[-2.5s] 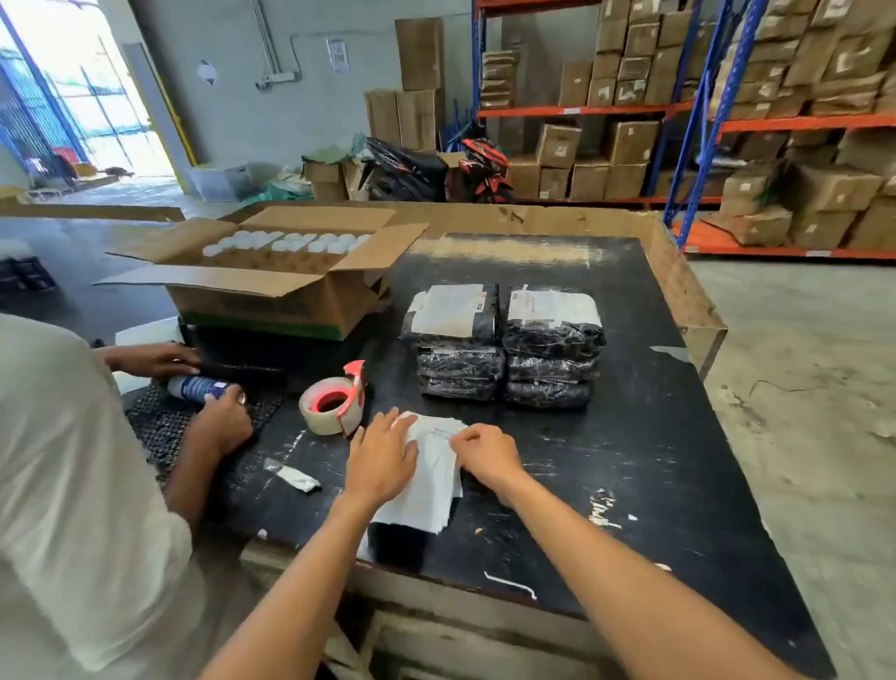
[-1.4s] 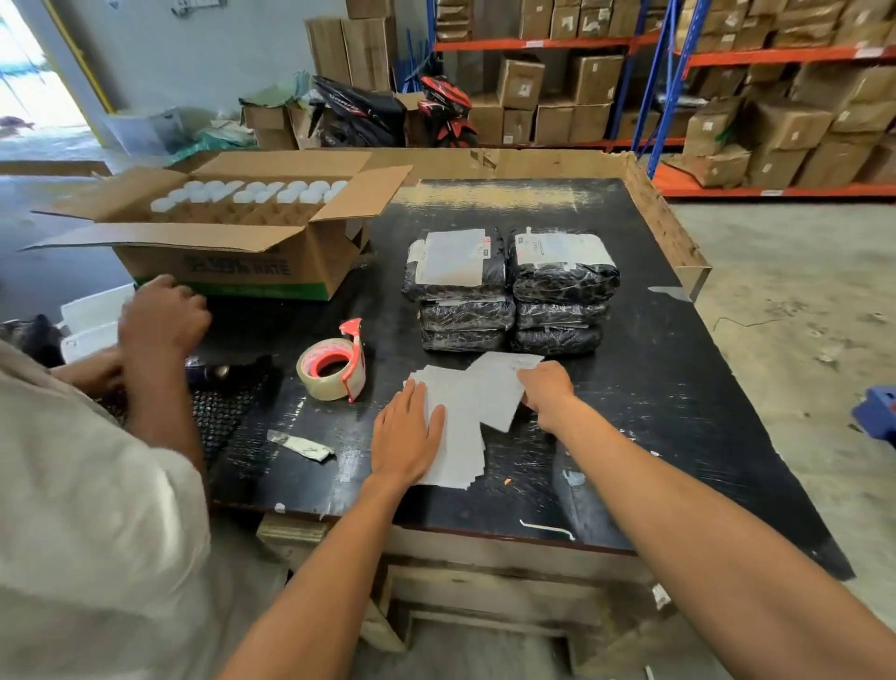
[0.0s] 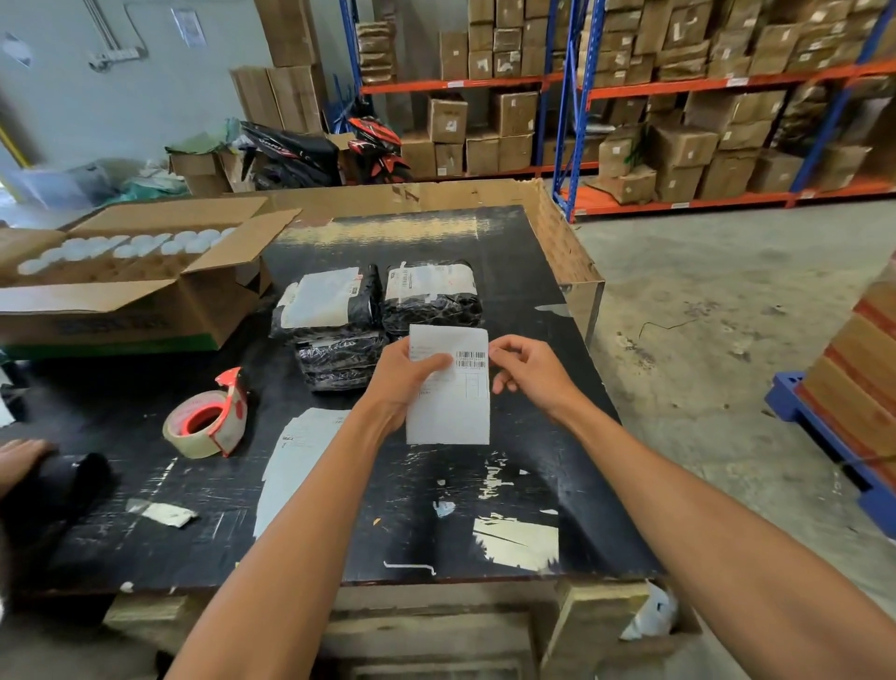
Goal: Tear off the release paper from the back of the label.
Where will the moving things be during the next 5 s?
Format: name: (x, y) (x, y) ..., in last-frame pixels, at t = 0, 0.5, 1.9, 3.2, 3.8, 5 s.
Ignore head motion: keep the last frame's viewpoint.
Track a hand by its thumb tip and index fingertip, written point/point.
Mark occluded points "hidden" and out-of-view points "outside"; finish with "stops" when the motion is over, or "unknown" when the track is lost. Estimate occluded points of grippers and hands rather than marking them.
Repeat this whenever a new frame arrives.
white shipping label: (448, 384) (440, 385) (454, 382) (468, 377) (469, 376) (472, 348)
left hand: (449, 363)/(447, 348) (441, 362)/(437, 348) (452, 356)/(436, 340) (450, 324)/(451, 330) (444, 319)/(446, 326) (442, 318)/(453, 322)
right hand: (491, 351)/(480, 357) (483, 351)/(472, 356) (472, 341)/(458, 351) (462, 344)/(461, 355) (456, 324)/(457, 330) (479, 323)/(468, 330)

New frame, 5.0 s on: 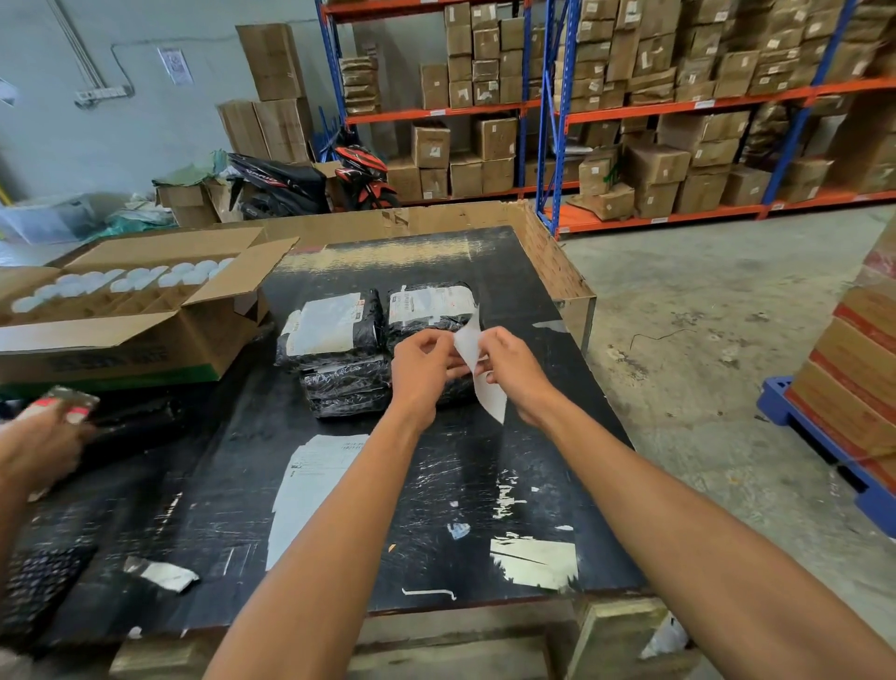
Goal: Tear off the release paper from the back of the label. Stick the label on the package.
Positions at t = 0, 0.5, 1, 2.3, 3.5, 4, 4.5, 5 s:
white shipping label: (479, 367) (443, 333) (424, 318) (498, 334) (453, 286) (426, 279) (430, 293) (430, 295)
white release paper: hidden (513, 346) (467, 427) (417, 483) stops
left hand: (449, 339)/(460, 343) (406, 337)/(410, 326) (391, 319)/(392, 311) (455, 318)/(446, 311) (423, 285)/(423, 292) (401, 284)/(397, 287) (400, 303)/(398, 300) (395, 305)/(397, 301)
right hand: (485, 342)/(474, 350) (530, 369)/(532, 359) (482, 421)/(474, 412) (515, 355)/(521, 338) (476, 282)/(473, 280) (452, 280)/(477, 265) (460, 292)/(478, 274) (465, 293)/(468, 282)

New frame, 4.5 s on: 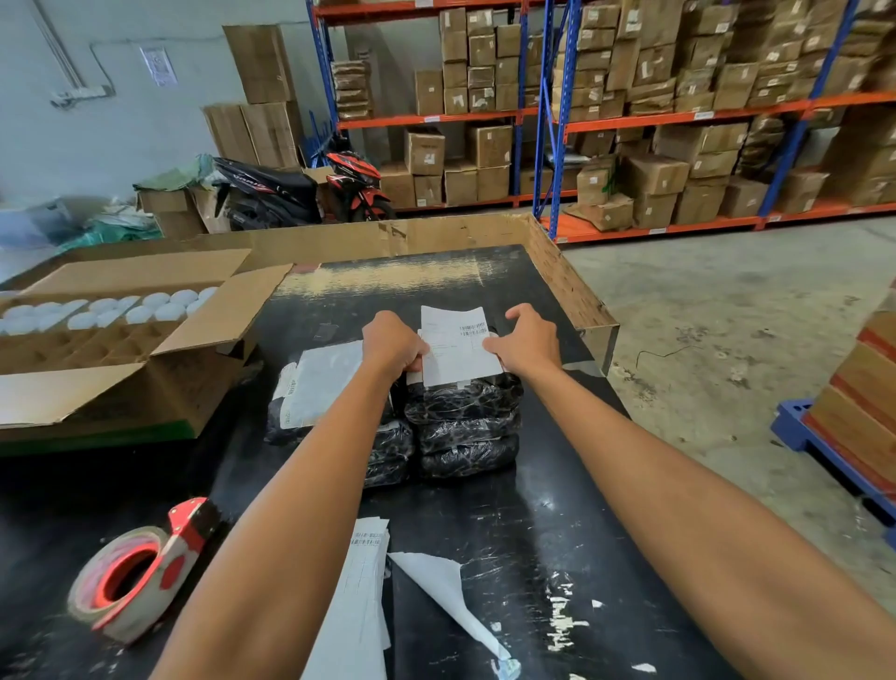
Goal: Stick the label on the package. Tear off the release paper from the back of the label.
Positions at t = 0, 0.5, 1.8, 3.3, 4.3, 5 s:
white shipping label: (456, 345) (455, 348) (462, 356) (567, 391) (575, 390) (575, 390)
black wrapped package: (462, 384) (462, 384) (462, 384) (577, 404) stops
left hand: (417, 353)/(415, 351) (411, 355)/(414, 351) (447, 342)/(413, 330) (491, 377)/(474, 353) (448, 467)/(457, 454) (336, 550)/(337, 523)
right hand: (489, 341)/(508, 317) (495, 342)/(497, 328) (480, 342)/(505, 346) (591, 380)/(589, 385) (514, 475)/(500, 479) (364, 560)/(382, 569)

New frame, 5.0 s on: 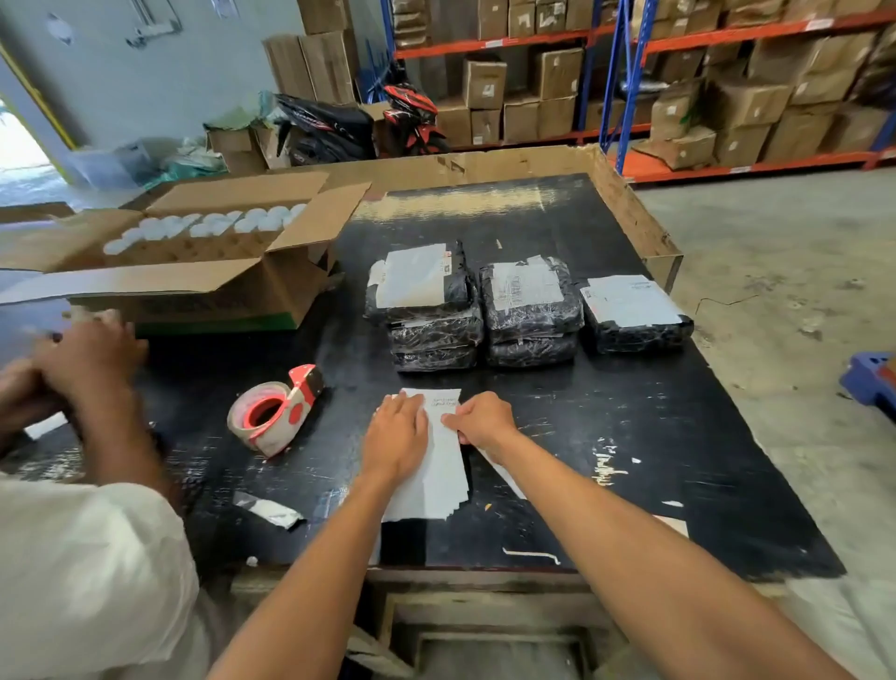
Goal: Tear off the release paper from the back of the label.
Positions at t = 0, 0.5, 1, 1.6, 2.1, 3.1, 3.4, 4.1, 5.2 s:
white shipping label: (437, 435) (456, 412) (508, 374) (531, 376) (517, 394) (544, 393) (541, 391) (542, 388) (537, 384)
white shipping label: hidden hidden (550, 442) (495, 415) (449, 443) stops
left hand: (418, 410)/(417, 394) (417, 403)/(413, 393) (488, 347)/(493, 370) (442, 363)/(449, 378) (414, 376)/(382, 366) (550, 371)/(543, 360) (550, 369)/(541, 358) (553, 366)/(547, 354) (549, 363)/(544, 349)
right hand: (440, 420)/(454, 430) (483, 395)/(491, 397) (536, 365)/(527, 363) (547, 370)/(553, 381) (537, 377)/(533, 378) (584, 364)/(574, 366) (580, 363)/(574, 369) (580, 360)/(584, 371) (576, 346)/(571, 353)

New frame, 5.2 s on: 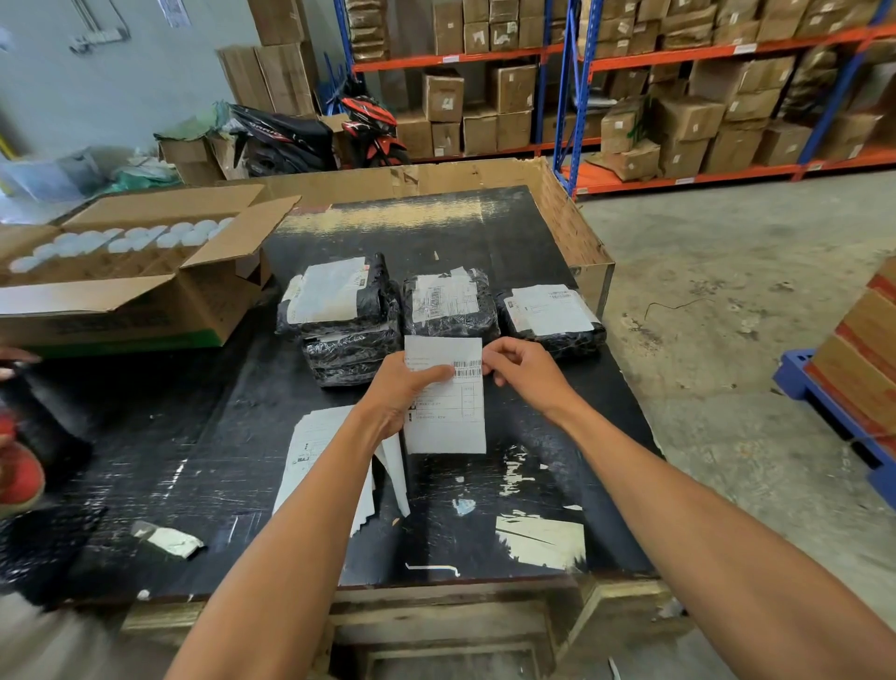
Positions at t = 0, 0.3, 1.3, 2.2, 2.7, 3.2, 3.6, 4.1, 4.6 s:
white shipping label: (445, 395) (444, 394) (446, 393) (475, 392) (481, 391) (491, 382) (498, 380) (490, 358) (478, 355)
left hand: (455, 374)/(452, 360) (454, 372)/(450, 358) (455, 373)/(451, 359) (478, 331)/(474, 338) (476, 333)/(475, 336) (465, 340)/(473, 340) (470, 332)/(476, 337) (461, 332)/(467, 333) (435, 337)/(438, 332)
right hand: (483, 356)/(478, 363) (482, 357)/(479, 363) (482, 354)/(478, 365) (477, 344)/(471, 355) (480, 345)/(477, 355) (486, 347)/(481, 354) (487, 350)/(484, 358) (508, 328)/(494, 342) (525, 365)/(531, 356)

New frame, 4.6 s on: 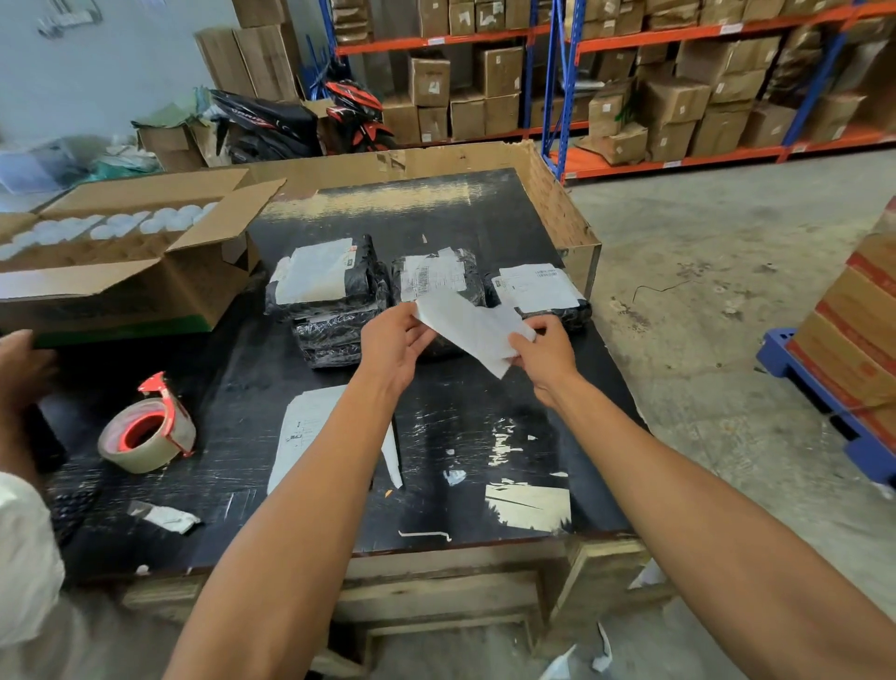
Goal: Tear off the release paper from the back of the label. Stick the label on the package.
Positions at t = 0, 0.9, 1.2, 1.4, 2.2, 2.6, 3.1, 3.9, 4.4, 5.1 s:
white shipping label: (466, 331) (412, 292) (415, 314) (439, 302) (483, 314) (456, 268) (436, 262) (439, 272) stops
white release paper: (512, 328) (419, 416) (425, 422) stops
left hand: (423, 314)/(426, 308) (373, 283)/(374, 281) (377, 294)/(380, 295) (415, 296)/(419, 293) (453, 322)/(453, 322) (425, 274)/(420, 275) (394, 256)/(399, 256) (400, 267)/(400, 265) (430, 261)/(415, 251) (426, 266)/(412, 252)
right hand: (512, 340)/(518, 331) (421, 420)/(419, 401) (456, 354)/(469, 312) (455, 327)/(463, 315) (512, 315)/(510, 315) (489, 267)/(496, 259) (465, 263)/(476, 256) (466, 271)/(471, 264) (455, 253)/(451, 247) (448, 274)/(465, 255)

